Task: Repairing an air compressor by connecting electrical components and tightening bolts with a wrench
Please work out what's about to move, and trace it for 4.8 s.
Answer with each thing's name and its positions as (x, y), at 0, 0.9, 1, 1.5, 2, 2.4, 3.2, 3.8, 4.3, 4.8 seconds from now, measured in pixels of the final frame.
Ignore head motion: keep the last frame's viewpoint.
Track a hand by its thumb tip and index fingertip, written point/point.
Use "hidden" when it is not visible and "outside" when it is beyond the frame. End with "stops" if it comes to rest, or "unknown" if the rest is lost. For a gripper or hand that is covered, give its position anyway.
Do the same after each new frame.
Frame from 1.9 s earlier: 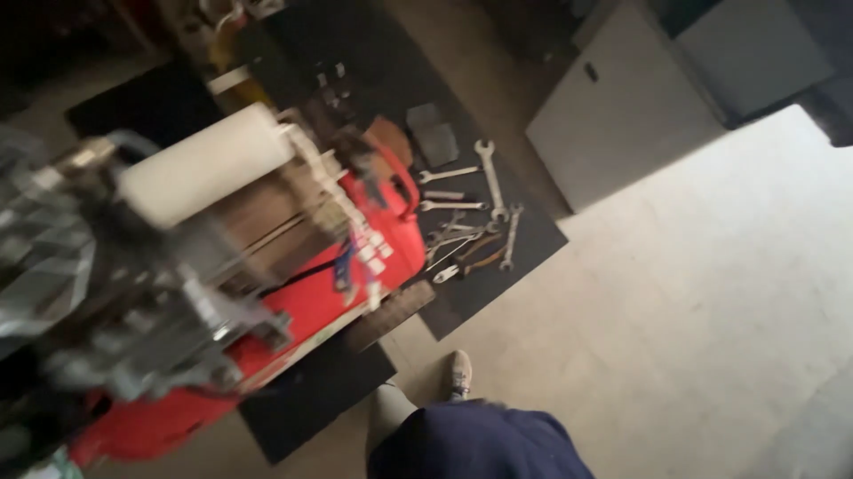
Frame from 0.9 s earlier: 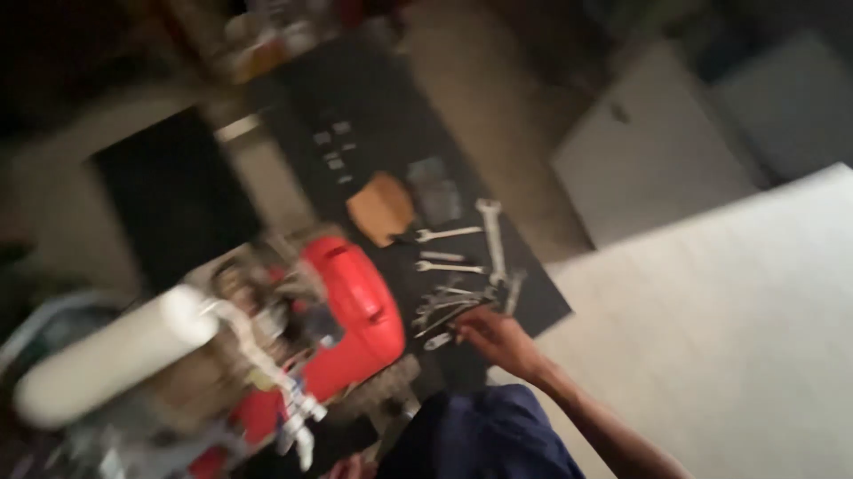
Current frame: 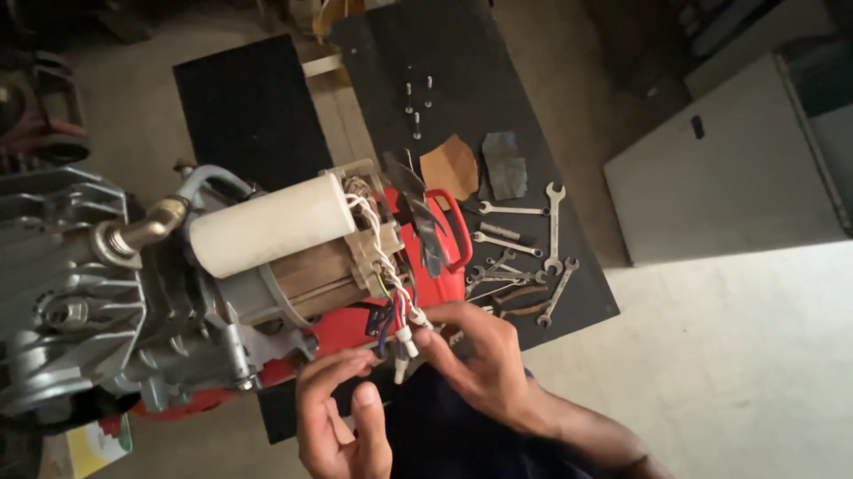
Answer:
twisted white wires with connectors: (392, 273) (372, 247) (368, 246) (361, 248) (361, 249) (363, 250) (361, 244) (363, 250) (362, 252) (390, 281)
left hand: (363, 383)/(362, 361) (421, 297)/(425, 310) (433, 292)/(425, 311) (443, 272)/(429, 301) (433, 266)/(425, 298) (435, 270)/(422, 299) (429, 277)/(414, 306) (447, 272)/(424, 308) (431, 271)/(415, 306) (320, 316)/(290, 240)
right hand: (422, 335)/(418, 318) (460, 308)/(464, 316) (460, 309)/(467, 316) (453, 311)/(467, 317) (452, 310)/(460, 315) (453, 308)/(465, 316) (435, 319)/(439, 332) (432, 317)/(447, 328) (434, 319)/(448, 334) (493, 266)/(486, 265)

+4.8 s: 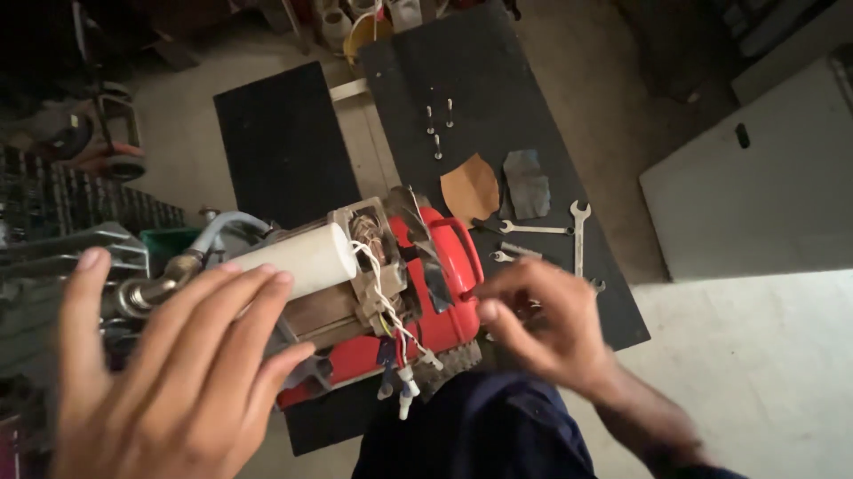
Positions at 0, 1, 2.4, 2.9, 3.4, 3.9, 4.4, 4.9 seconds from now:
white cylindrical capacitor: (293, 263) (293, 263) (293, 263) (293, 263) (293, 263) (293, 263) (293, 263) (276, 269)
twisted white wires with connectors: (388, 306) (388, 306) (402, 286) (395, 302) (382, 273) (374, 237) (393, 260) (406, 262)
blue wires with connectors: (395, 365) (395, 365) (416, 350) (420, 338) (435, 339) (434, 342) (418, 353) (418, 353)
left hand: (307, 351)/(276, 281) (240, 387)/(82, 290) (415, 382)/(405, 371) (415, 374)/(425, 377) (441, 363)/(439, 369) (449, 390)/(433, 379) (291, 332)/(284, 309) (275, 295)/(264, 277)
right hand: (479, 303)/(476, 299) (374, 271)/(375, 253) (438, 316)/(441, 344) (421, 365)/(426, 318) (383, 292)/(392, 280) (385, 246)/(391, 233) (392, 288)/(401, 266) (419, 284)/(424, 287)

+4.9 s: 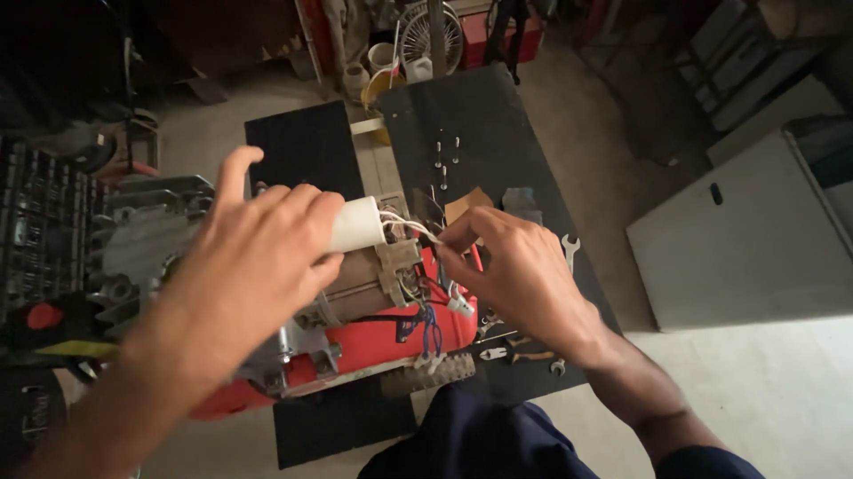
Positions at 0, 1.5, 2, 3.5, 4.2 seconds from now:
white cylindrical capacitor: (331, 229) (307, 237) (308, 238) (305, 233) (300, 236)
twisted white wires with connectors: (432, 238) (414, 276) stops
left hand: (330, 246)/(323, 230) (292, 227)/(287, 150) (218, 223)/(217, 186) (190, 213)/(204, 183) (194, 210)/(208, 185)
right hand: (445, 251)/(448, 255) (359, 204)/(361, 189) (337, 236)/(342, 221) (339, 256)/(318, 204) (323, 249)/(310, 200)

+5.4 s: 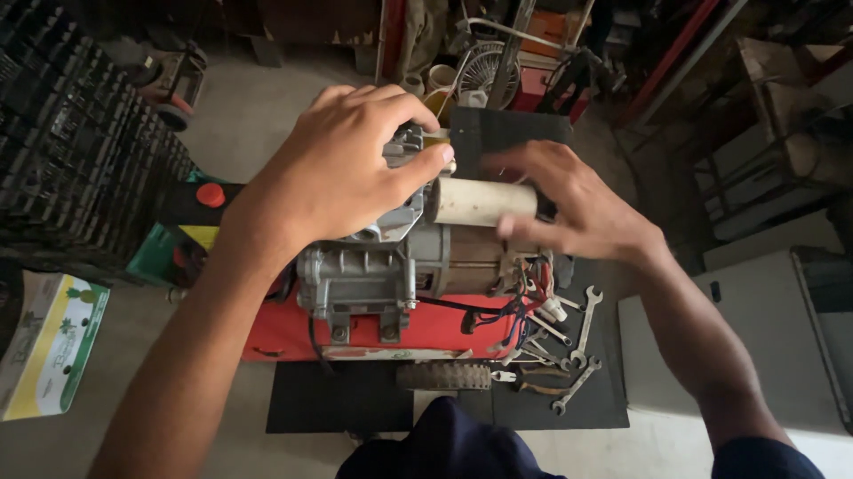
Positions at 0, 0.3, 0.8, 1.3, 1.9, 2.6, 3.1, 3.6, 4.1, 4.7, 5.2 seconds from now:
white cylindrical capacitor: (485, 204) (485, 206) (486, 202) (488, 205) (502, 203) (501, 206) (509, 206) (518, 202) stops
twisted white wires with connectors: (548, 282) (548, 282) (548, 282) (548, 282) (548, 282) (571, 217) (576, 251) (563, 262) (558, 265) (560, 254) (555, 246)
left hand: (448, 152)/(434, 135) (447, 154)/(432, 134) (448, 154)/(435, 138) (448, 157)/(435, 134) (452, 160)/(440, 131) (498, 238)/(507, 191) (505, 238)/(510, 189) (586, 306)/(570, 277) (580, 292)/(563, 298) (570, 307)/(564, 280) (561, 278)/(565, 263)
right hand: (499, 231)/(492, 182) (491, 245)/(493, 167) (502, 233)/(497, 171) (504, 237)/(497, 183) (556, 228)/(553, 226) (572, 212)/(590, 226) (583, 250)/(559, 267) (564, 285)/(552, 290) (564, 286)/(568, 283) (578, 268)/(553, 282) (559, 258)/(571, 261)

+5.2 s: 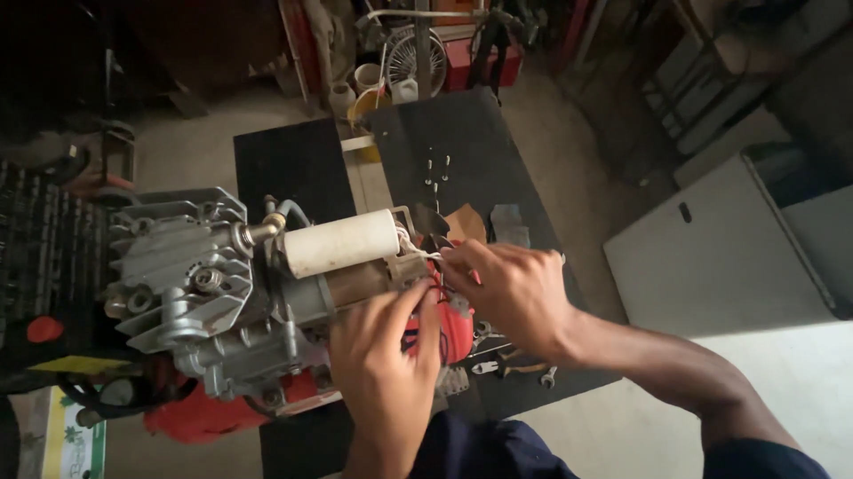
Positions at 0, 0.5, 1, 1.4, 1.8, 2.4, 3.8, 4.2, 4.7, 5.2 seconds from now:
twisted white wires with connectors: (432, 255) (459, 275) (461, 277) (448, 260) (460, 264) (457, 255) (432, 247) (450, 258) (459, 270) (460, 275)
left hand: (433, 294)/(430, 279) (417, 256)/(417, 279) (459, 260)/(447, 246) (403, 244)/(433, 198) (414, 250)/(418, 272) (428, 253)/(434, 204) (451, 260)/(466, 271) (442, 251)/(461, 267) (457, 248)/(455, 263) (456, 252)/(454, 266)
right hand: (441, 266)/(454, 265) (467, 281)/(458, 283) (469, 285)/(438, 285) (456, 282)/(460, 300) (458, 274)/(464, 303) (462, 264)/(449, 272) (467, 270)/(487, 269) (496, 283)/(494, 284) (459, 309)/(456, 306) (457, 322)/(472, 309)

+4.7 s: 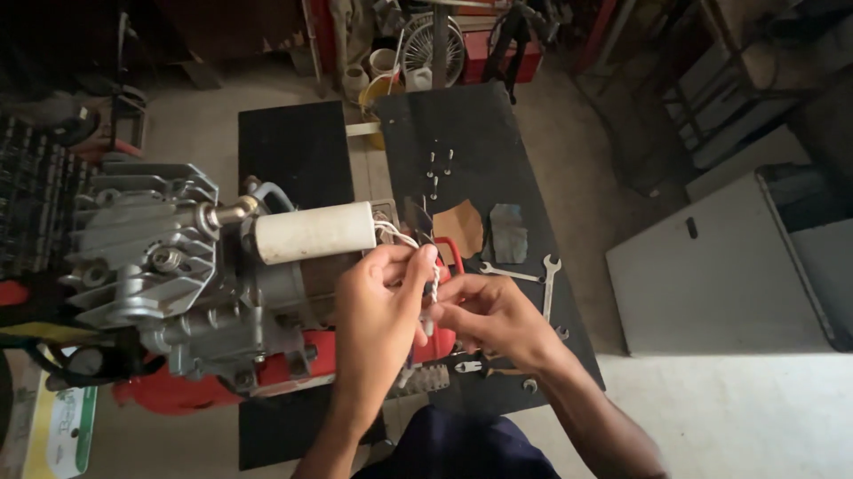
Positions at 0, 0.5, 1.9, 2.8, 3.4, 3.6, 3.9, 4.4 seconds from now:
white cylindrical capacitor: (315, 233) (315, 233) (299, 242) (289, 251) (293, 250) (291, 251) (301, 249) (288, 256)
twisted white wires with connectors: (433, 273) (433, 278) (388, 237) hidden hidden (410, 254) hidden hidden
left hand: (431, 251)/(430, 266) (429, 255)/(429, 268) (410, 275)/(435, 297) (426, 272)/(452, 284) (425, 273)/(458, 279) (424, 270)/(462, 266) (429, 266)/(455, 250) (429, 264)/(461, 258)
right hand: (432, 313)/(430, 309) (428, 325)/(445, 313) (351, 267)/(333, 209) (322, 280)/(302, 205) (328, 271)/(308, 224) (316, 283)/(319, 229) (333, 282)/(318, 213) (321, 277)/(302, 218)

